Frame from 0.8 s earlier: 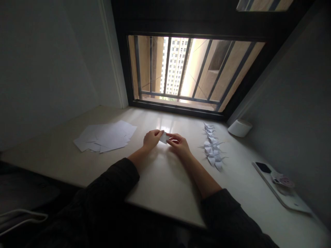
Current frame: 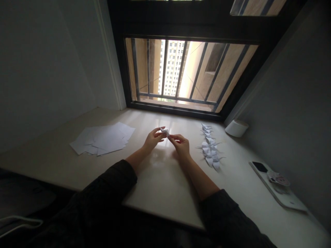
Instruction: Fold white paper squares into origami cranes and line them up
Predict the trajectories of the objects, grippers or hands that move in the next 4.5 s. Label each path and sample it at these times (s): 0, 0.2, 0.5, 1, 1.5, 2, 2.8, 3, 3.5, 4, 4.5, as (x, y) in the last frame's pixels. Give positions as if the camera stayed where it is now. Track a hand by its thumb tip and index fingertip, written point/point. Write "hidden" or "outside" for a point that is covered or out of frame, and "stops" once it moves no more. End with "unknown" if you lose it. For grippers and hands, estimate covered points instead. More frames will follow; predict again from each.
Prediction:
partly folded white paper crane: (165, 133) (164, 132) (165, 133) (166, 136) (167, 140) (163, 139) stops
left hand: (167, 133)/(165, 128) (167, 135)/(165, 128) (167, 137)/(166, 127) (169, 140)/(169, 133) (172, 144)/(172, 140) (168, 144)/(169, 138) (166, 142)/(167, 137) (167, 142)/(167, 138) (166, 143)/(168, 137) (167, 141)/(166, 133) (166, 138)/(166, 133)

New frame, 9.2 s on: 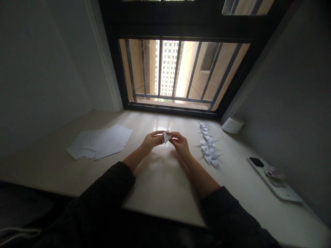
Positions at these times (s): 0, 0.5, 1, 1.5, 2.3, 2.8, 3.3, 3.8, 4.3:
left hand: (165, 135)/(166, 132) (166, 136)/(167, 133) (166, 136)/(166, 132) (167, 137)/(167, 134) (167, 138)/(166, 134) (165, 136)/(164, 134) (165, 136)/(164, 134) (166, 137)/(165, 134) (166, 137)/(167, 139)

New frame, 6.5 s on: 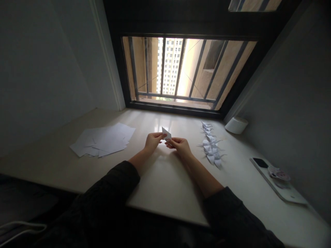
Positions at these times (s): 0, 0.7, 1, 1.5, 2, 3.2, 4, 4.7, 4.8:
left hand: (167, 134)/(167, 135) (165, 131)/(167, 132) (162, 129)/(163, 130) (148, 121)/(150, 124) (167, 133)/(166, 135) (163, 129)/(167, 134) (166, 132)/(166, 134) stops
right hand: (168, 139)/(166, 140) (166, 140)/(165, 141) (166, 141)/(164, 142) (166, 142)/(165, 143) (168, 138)/(167, 138) (175, 135)/(173, 131) (170, 137)/(169, 134) (167, 139)/(171, 131) (166, 141)/(170, 130)

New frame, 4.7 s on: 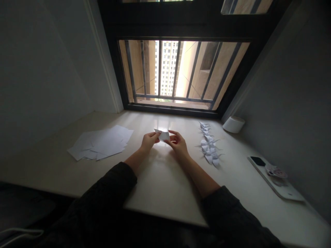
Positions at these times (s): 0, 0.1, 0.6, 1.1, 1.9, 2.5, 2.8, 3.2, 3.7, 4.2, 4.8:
left hand: (162, 132)/(163, 134) (162, 131)/(162, 134) (161, 130)/(162, 131) (166, 135)/(164, 128) (169, 143)/(170, 137) (166, 142)/(167, 139) (164, 142)/(165, 139) (165, 141)/(166, 138) (164, 139)/(165, 137) (166, 140)/(163, 127) (164, 138)/(165, 132)
right hand: (165, 140)/(168, 132) (164, 143)/(168, 131) (168, 138)/(166, 137) (167, 139)/(167, 139) (170, 140)/(169, 132) (170, 139)/(168, 136) (169, 139)/(167, 136) (171, 137)/(172, 137) (167, 140)/(167, 135) (169, 139)/(167, 136) (171, 139)/(167, 136)

